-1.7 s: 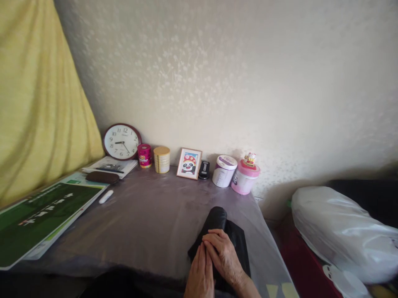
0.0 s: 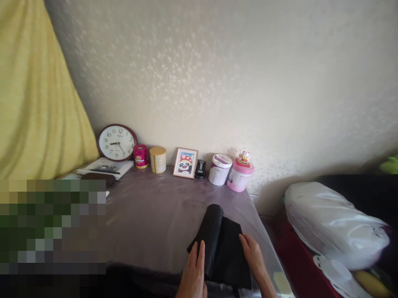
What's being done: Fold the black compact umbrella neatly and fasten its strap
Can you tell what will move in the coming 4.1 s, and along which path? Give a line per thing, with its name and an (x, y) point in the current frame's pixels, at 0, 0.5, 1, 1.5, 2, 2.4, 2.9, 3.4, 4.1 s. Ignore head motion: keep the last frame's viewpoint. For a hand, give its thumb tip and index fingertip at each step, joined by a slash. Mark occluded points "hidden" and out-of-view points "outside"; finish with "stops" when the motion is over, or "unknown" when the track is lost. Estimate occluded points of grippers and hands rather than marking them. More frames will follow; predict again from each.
left hand: (195, 287)/(202, 242) (195, 288)/(202, 242) (196, 289)/(201, 244) (198, 287)/(202, 245) (194, 276)/(196, 255) (202, 269)/(206, 243) (191, 274)/(203, 245) (190, 277)/(201, 240) (192, 271)/(198, 231)
right hand: (240, 234)/(238, 240) (236, 227)/(234, 236) (218, 212)/(217, 214) unknown

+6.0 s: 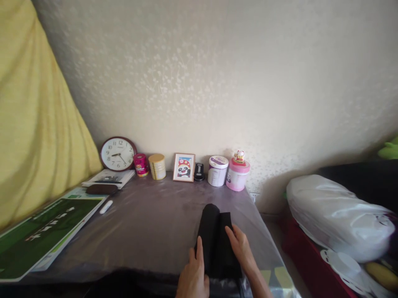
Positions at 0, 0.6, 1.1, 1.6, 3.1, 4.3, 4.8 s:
left hand: (198, 277)/(199, 238) (199, 281)/(199, 241) (198, 281)/(195, 249) (193, 275)/(196, 251) (197, 276)/(199, 241) (196, 284)/(198, 242) (195, 285)/(200, 246)
right hand: (227, 226)/(226, 233) (206, 219)/(207, 215) (201, 222)/(202, 216) (196, 222)/(193, 230) (232, 215)/(230, 213) (220, 221)/(219, 224) (204, 218)/(204, 215)

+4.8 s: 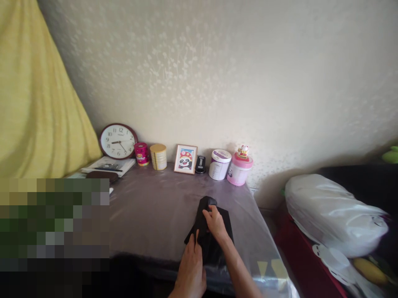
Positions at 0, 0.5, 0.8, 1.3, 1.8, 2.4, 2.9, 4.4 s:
left hand: (194, 271)/(200, 236) (194, 267)/(191, 230) (194, 268)/(195, 233) (192, 266)/(193, 236) (193, 265)/(194, 235) (193, 264)/(194, 234) (193, 265)/(194, 234) (193, 262)/(192, 240)
right hand: (205, 210)/(205, 207) (200, 213)/(198, 218) (198, 218)/(194, 224) (200, 214)/(194, 215) (224, 205)/(222, 202) (231, 216)/(228, 217) (217, 213)/(217, 211) (198, 218)/(194, 215)

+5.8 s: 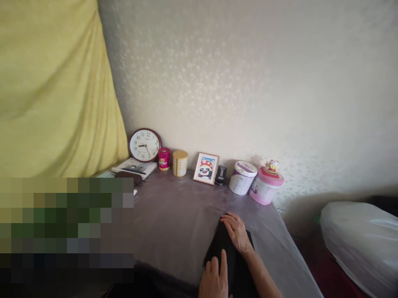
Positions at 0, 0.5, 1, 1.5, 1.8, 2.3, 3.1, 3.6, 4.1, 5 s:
left hand: (221, 296)/(223, 251) (225, 297)/(223, 251) (224, 296)/(222, 252) outside/(220, 252) outside/(219, 251) outside/(218, 251) outside/(222, 249) (216, 297)/(219, 254) (216, 293)/(216, 254) (217, 293)/(217, 253)
right hand: (226, 222)/(220, 221) (255, 233)/(251, 232) (249, 245)/(248, 243) (238, 240)/(238, 233) (232, 236)/(233, 230) (226, 236)/(228, 228) (225, 234)/(223, 228) (219, 237)/(214, 234) (226, 245)/(219, 238) (238, 244)/(233, 228)

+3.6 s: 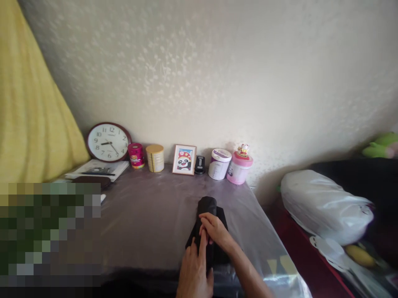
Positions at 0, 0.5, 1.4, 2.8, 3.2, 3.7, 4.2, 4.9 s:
left hand: (203, 271)/(202, 234) (203, 267)/(200, 235) (203, 267)/(200, 234) (205, 267)/(201, 232) (205, 269)/(204, 232) (206, 275)/(206, 236) (210, 270)/(209, 275) (218, 286)/(207, 263)
right hand: (202, 219)/(197, 217) (207, 224)/(201, 220) (219, 221)/(215, 209) (268, 232)/(266, 233) (220, 223)/(214, 217) (204, 214)/(214, 204) (203, 214)/(213, 203) (212, 212)/(221, 206)

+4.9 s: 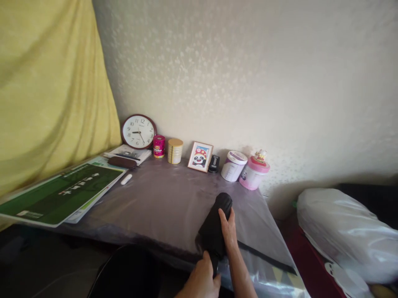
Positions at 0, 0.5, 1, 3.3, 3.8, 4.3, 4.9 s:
black compact umbrella: (216, 229) (217, 228) (220, 229) (225, 227) stops
left hand: (219, 277)/(211, 255) (210, 274)/(205, 249) (220, 276)/(213, 255) (223, 272)/(218, 235) unknown
right hand: (222, 209)/(231, 207) (222, 210)/(231, 209) (223, 211)/(228, 209) (226, 213)/(223, 213) (226, 214)/(225, 213) (226, 216)/(225, 215) (222, 219)/(224, 215)

